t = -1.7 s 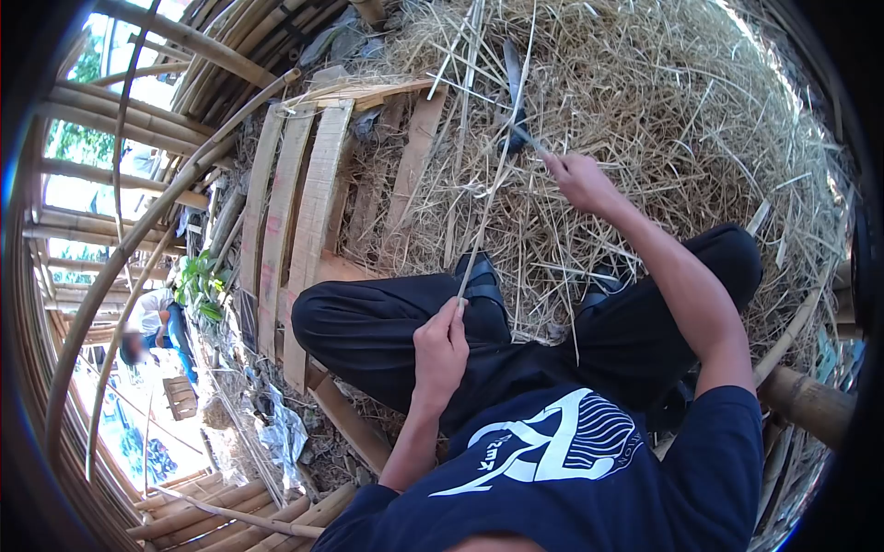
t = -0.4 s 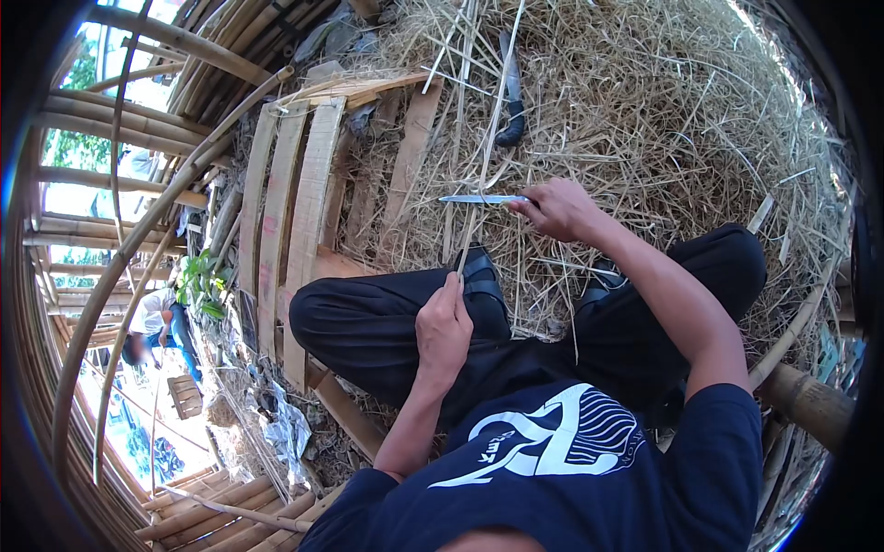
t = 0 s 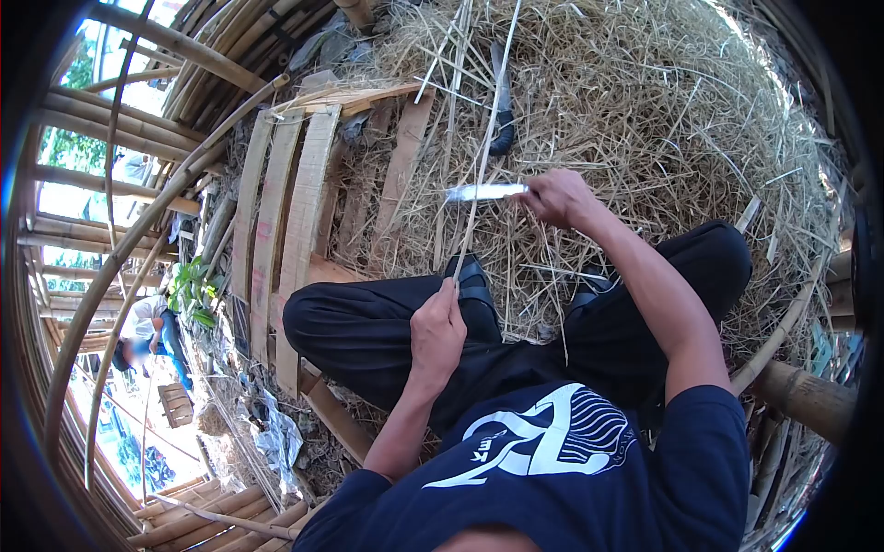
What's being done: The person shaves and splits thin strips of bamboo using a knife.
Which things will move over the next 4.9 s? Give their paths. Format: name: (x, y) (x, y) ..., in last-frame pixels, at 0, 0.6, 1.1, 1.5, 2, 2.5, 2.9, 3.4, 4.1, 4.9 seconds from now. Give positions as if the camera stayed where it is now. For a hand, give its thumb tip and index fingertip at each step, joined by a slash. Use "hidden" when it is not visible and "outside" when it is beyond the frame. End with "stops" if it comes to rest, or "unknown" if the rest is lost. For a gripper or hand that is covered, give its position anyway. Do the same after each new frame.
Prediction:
small knife with shiny blade: (497, 190) (478, 207) (484, 208) (525, 164) (582, 112) (444, 225) (459, 220) (510, 142) (485, 167) (464, 204)
long thin bamboo strip: (488, 142) (468, 138) (485, 140) (497, 153) (436, 154) (467, 133) (476, 145) (465, 163) (439, 169) (461, 167)
left hand: (455, 295)/(452, 284) (426, 296)/(425, 286) (448, 297)/(456, 295) (449, 321)/(459, 318) (392, 356)/(401, 345) (421, 274)/(417, 259) (427, 274)/(429, 260) (416, 305)/(414, 290) (437, 246)/(423, 235) (443, 227)/(441, 233)
right hand: (525, 184)/(547, 190) (491, 218)/(514, 237) (501, 212)/(516, 217) (537, 168)/(554, 177) (583, 121)/(589, 136) (465, 232)/(490, 232) (483, 217)/(504, 220) (519, 157)/(534, 178) (499, 183)/(518, 200) (478, 218)/(503, 222)

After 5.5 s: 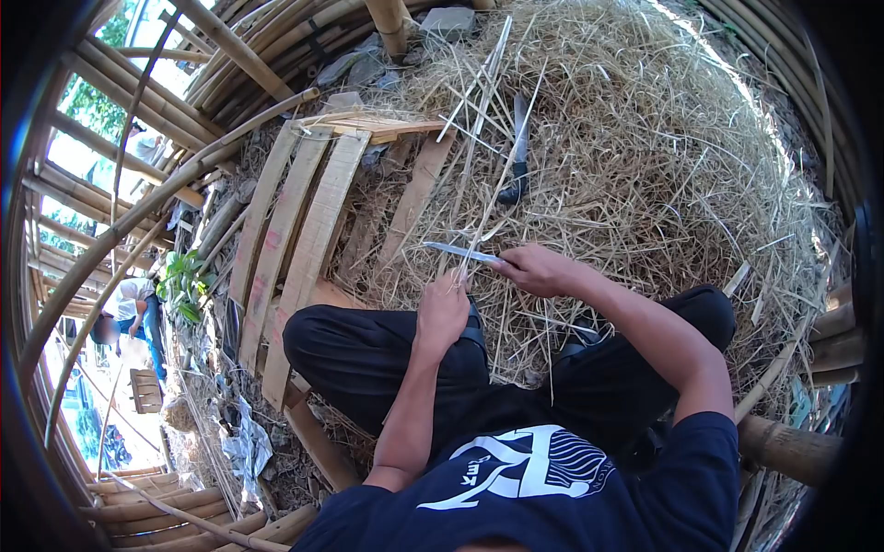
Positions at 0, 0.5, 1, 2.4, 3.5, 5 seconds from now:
small knife with shiny blade: (474, 255) (490, 253) (510, 237) (507, 238) (514, 241) (605, 285)
long thin bamboo strip: (486, 214) (485, 217) (491, 221) (503, 214) (508, 226) (467, 211)
left hand: (463, 275)/(461, 282) (465, 280)/(463, 288) (470, 295)/(467, 296) (465, 305)/(461, 324) (471, 309)/(465, 320) (410, 302)/(414, 285)
right hand: (492, 265)/(512, 273) (497, 261)/(514, 266) (517, 245)/(530, 246) (510, 246)/(531, 251) (519, 243)/(545, 243) (540, 235)/(546, 231)

